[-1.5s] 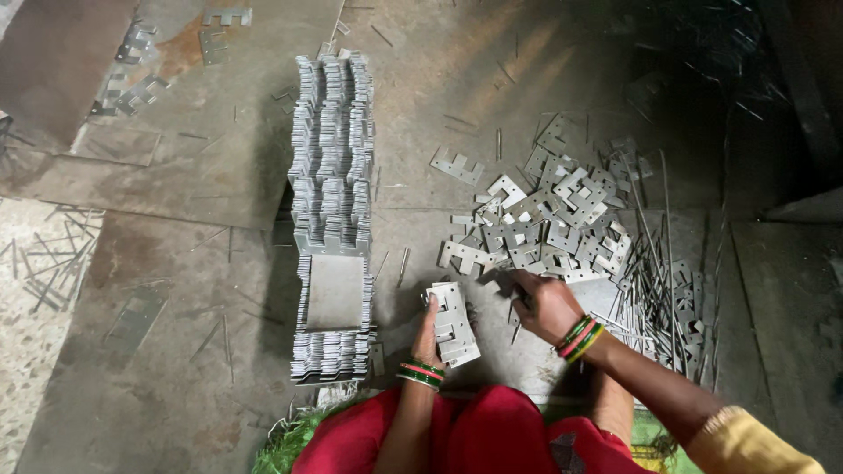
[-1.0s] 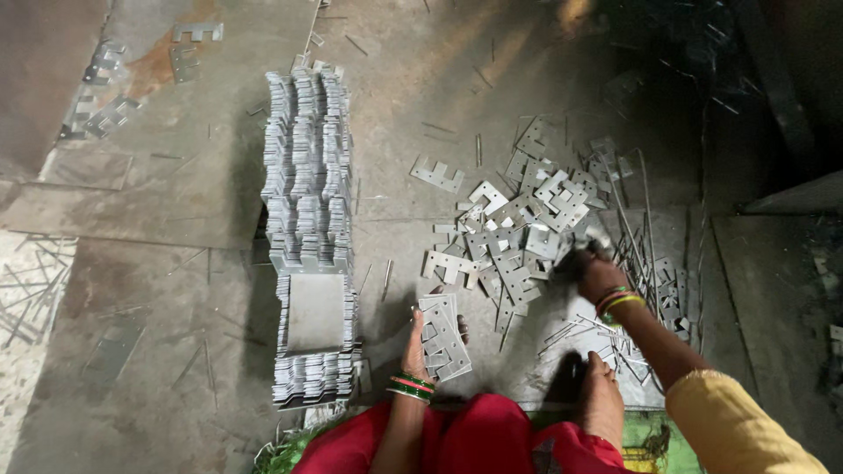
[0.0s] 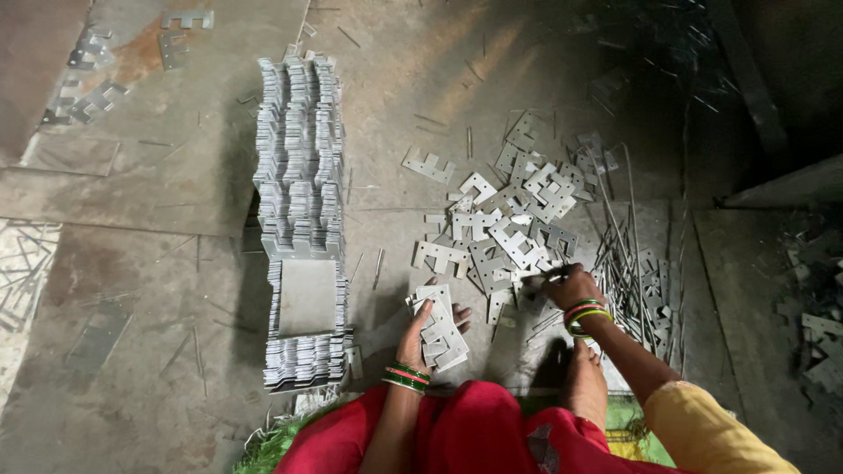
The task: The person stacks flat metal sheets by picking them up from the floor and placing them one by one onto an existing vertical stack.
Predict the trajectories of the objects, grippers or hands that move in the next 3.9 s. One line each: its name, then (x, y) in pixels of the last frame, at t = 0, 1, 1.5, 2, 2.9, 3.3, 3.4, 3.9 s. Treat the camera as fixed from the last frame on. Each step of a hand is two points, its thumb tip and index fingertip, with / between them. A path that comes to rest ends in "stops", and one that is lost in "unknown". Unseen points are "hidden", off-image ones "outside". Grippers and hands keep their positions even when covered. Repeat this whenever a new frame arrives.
E-shaped metal sheet: (516, 244) (516, 244) (515, 240) (500, 271) (446, 301) hidden hidden hidden
left hand: (426, 305)/(437, 289) (436, 304)/(449, 301) (431, 308)/(451, 311) (424, 305)/(442, 302) (421, 305)/(439, 303) (418, 305)/(434, 301) (419, 305)/(436, 303) (428, 305)/(444, 304)
right hand: (548, 285)/(569, 276) (553, 296)/(543, 278) (517, 262)/(518, 233) (520, 277)/(511, 257) (481, 309)/(475, 290) (533, 258)/(506, 245) (532, 255)/(509, 243) (536, 297)/(531, 265)

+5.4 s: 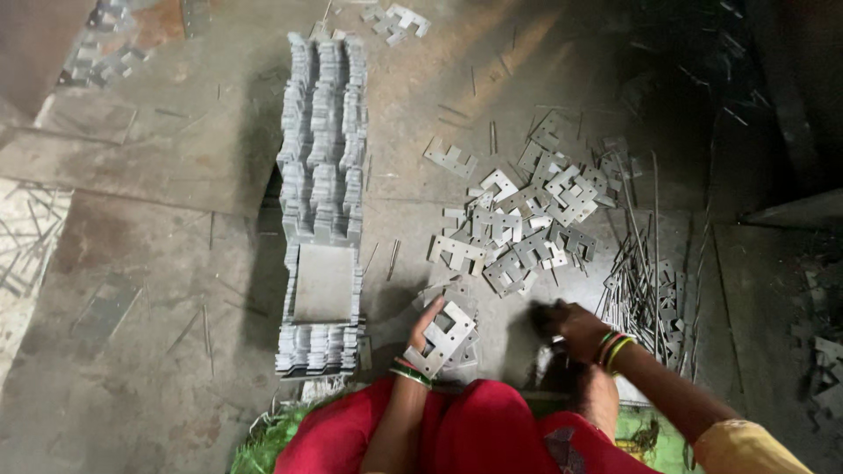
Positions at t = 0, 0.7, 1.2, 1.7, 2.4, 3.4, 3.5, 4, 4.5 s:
E-shaped metal sheet: hidden hidden hidden hidden (513, 278) (522, 282) (517, 281) (466, 313) hidden
right hand: (558, 346)/(553, 334) (580, 270)/(588, 248) (551, 256)/(539, 233) (559, 270)/(545, 265) (535, 277)/(529, 274) (528, 298)/(523, 266) (532, 297)/(526, 270) (533, 281)/(523, 267) (591, 271)/(612, 256)

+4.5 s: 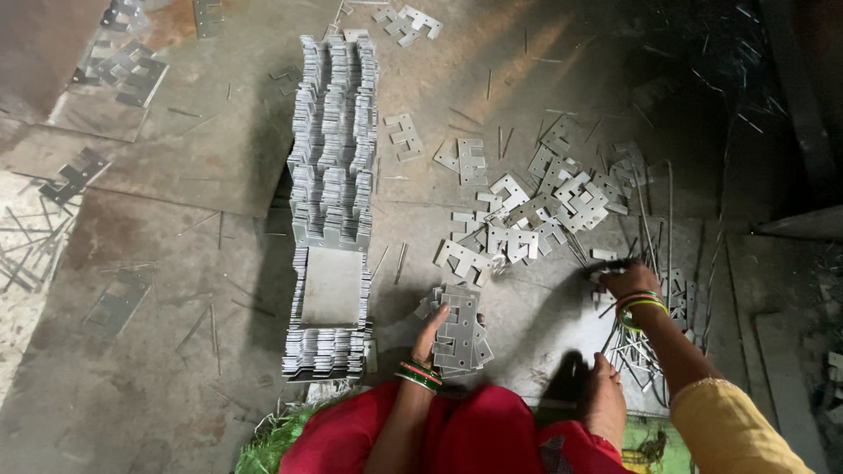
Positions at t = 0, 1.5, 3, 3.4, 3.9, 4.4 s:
bunch of E-shaped metal sheets: (457, 332) (456, 330) (481, 340) (489, 331) (492, 340) (492, 349)
E-shaped metal sheet: (606, 274) (545, 289) hidden hidden hidden hidden
left hand: (446, 308)/(468, 307) (444, 308)/(459, 306) (492, 332)/(466, 332) (449, 302)/(455, 277) (448, 311)/(473, 292) (453, 315)/(468, 294)
right hand: (600, 277)/(622, 262) (560, 293)/(556, 271) (511, 354)/(508, 307) (504, 361)/(514, 298) (506, 363)/(517, 309) (501, 380)/(515, 307)

